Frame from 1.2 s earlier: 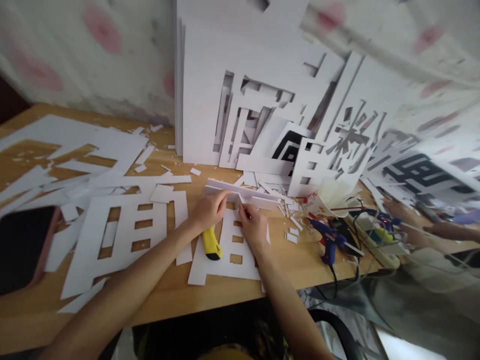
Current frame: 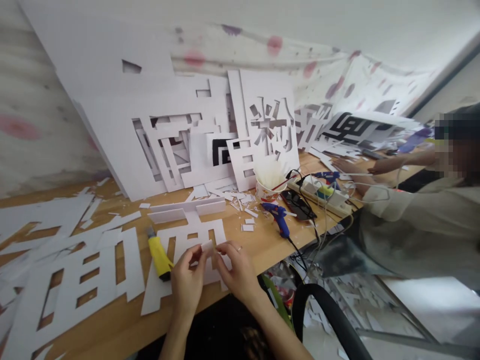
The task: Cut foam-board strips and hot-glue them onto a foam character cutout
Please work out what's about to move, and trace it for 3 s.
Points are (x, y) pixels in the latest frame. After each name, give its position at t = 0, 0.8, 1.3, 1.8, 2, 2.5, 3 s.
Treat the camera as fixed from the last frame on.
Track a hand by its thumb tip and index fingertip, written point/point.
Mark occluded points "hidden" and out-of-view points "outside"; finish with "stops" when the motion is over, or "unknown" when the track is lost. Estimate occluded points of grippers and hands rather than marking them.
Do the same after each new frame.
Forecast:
small narrow white foam strip: (208, 248) (199, 257) (183, 271) (166, 283) (165, 281) (160, 281) (160, 288)
blue hot glue gun: (277, 215) (286, 216) (244, 252) (230, 255) stops
left hand: (207, 250)/(204, 248) (191, 261)/(190, 258) (176, 276)/(181, 271) (162, 288)/(168, 283) (163, 288)/(166, 282) (153, 293)/(153, 288) (151, 302)/(150, 297)
right hand: (218, 255)/(213, 253) (277, 215)/(272, 225) (252, 257)/(235, 274) (231, 266)/(221, 274) (226, 270)/(226, 280) (216, 276)/(223, 269) (229, 265)/(222, 277)

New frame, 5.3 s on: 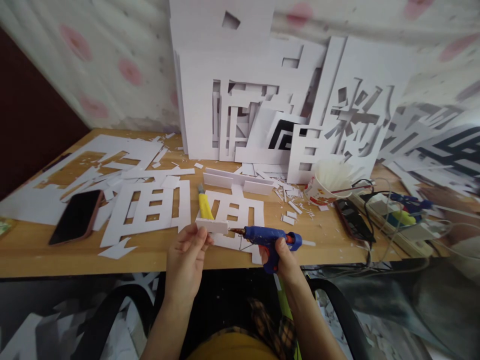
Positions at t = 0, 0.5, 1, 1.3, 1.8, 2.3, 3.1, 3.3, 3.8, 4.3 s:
small narrow white foam strip: (212, 227) (210, 225) (206, 220) (202, 216) (216, 207) (229, 211) (239, 184) (237, 183) (232, 185) (231, 185)
blue hot glue gun: (270, 239) (267, 239) (257, 244) (322, 219) (327, 220) stops
left hand: (206, 229)/(202, 227) (204, 227)/(199, 226) (203, 225)/(198, 225) (196, 226)/(189, 222) (210, 216)/(206, 213) (226, 226)/(222, 224) (189, 152)/(194, 150) (194, 161)/(197, 159) (200, 169)/(201, 168) (201, 168)/(202, 169)
right hand: (276, 238)/(259, 255) (272, 238)/(255, 252) (252, 249)/(254, 253) (309, 216)/(313, 226) (320, 252)/(329, 263) (232, 222)/(231, 225) (245, 182)/(245, 187) (240, 185)/(241, 190) (235, 187)/(238, 191) (235, 186)/(237, 191)

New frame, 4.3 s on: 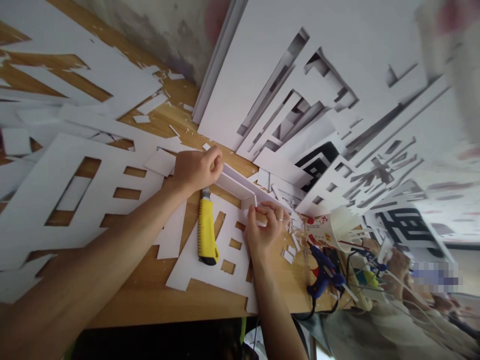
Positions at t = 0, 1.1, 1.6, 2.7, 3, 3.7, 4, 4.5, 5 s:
left hand: (217, 160)/(215, 159) (216, 158)/(215, 159) (215, 158)/(215, 158) (224, 166)/(219, 168) (223, 166)/(215, 172) stops

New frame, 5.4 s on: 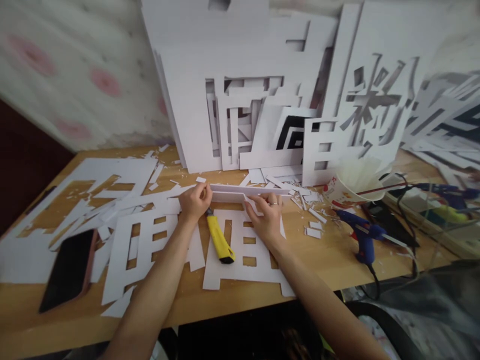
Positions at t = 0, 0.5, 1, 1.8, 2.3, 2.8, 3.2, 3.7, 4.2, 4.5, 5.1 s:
left hand: (206, 186)/(207, 193) (209, 187)/(209, 192) (231, 195)/(234, 189) (232, 200)/(236, 190) (232, 200)/(237, 191) (231, 200)/(235, 192) (231, 200)/(235, 195) (230, 199)/(235, 195) (229, 201)/(234, 194) (227, 202)/(233, 193) (225, 203)/(233, 193)
right hand: (247, 201)/(247, 197) (247, 203)/(246, 197) (256, 205)/(244, 198) (261, 205)/(244, 198) stops

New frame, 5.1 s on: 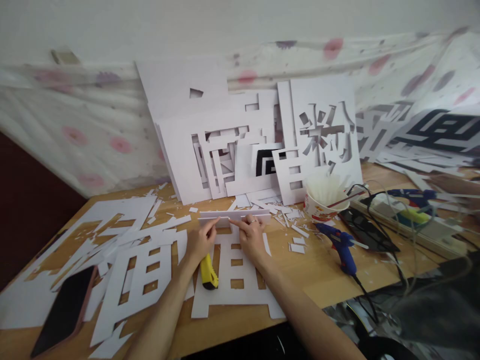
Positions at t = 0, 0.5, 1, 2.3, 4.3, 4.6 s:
small narrow white foam strip: (229, 222) (230, 223) (231, 222) (229, 224) (242, 225) (242, 225)
right hand: (244, 226)/(228, 220) (237, 225)/(233, 220) (234, 230)/(233, 231) (235, 227)/(228, 223) unknown

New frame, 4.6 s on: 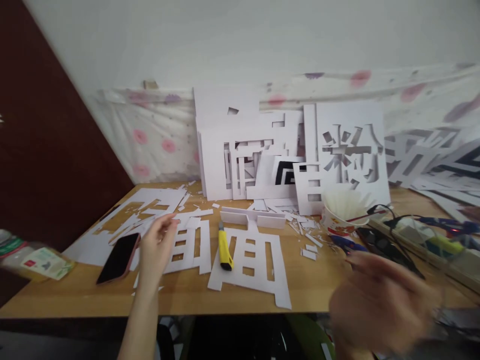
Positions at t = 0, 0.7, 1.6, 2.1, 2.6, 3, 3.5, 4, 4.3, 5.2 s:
yellow utility knife: (224, 248) (224, 248) (224, 248) (224, 248) (224, 248) (224, 248) (218, 238) (211, 251) (274, 268) (305, 252)
white foam character cutout with raised strips: (249, 254) (249, 254) (249, 254) (249, 254) (245, 255) (243, 256) (240, 260) (234, 252) (230, 249) (230, 249)
small white foam square: hidden (200, 217) (269, 290) (254, 243) (215, 252) (209, 261) (224, 270) (242, 283) (257, 293) (251, 305)
flat white foam character cutout: (179, 247) (179, 247) (179, 247) (179, 247) (179, 247) (179, 247) (168, 238) (165, 229) stops
long white foam strip: (205, 246) (205, 246) (205, 246) (205, 246) (205, 246) (205, 246) (197, 232) (193, 226) stops
left hand: (179, 224)/(179, 216) (205, 223)/(195, 210) (274, 310)/(263, 261) (260, 255)/(250, 228) (218, 250)/(209, 237) (208, 248)/(209, 242) (224, 248)/(212, 251) (217, 258)/(217, 262) (279, 293)/(279, 281) (253, 277)/(254, 275)
right hand: (322, 257)/(321, 242) (272, 264)/(273, 254) (278, 279)/(266, 278) (269, 282)/(267, 268) (263, 287)/(267, 277) (263, 287)/(268, 281) (243, 298)/(254, 296) (239, 280)/(232, 281) (275, 295)/(269, 289) (304, 261)/(311, 265)

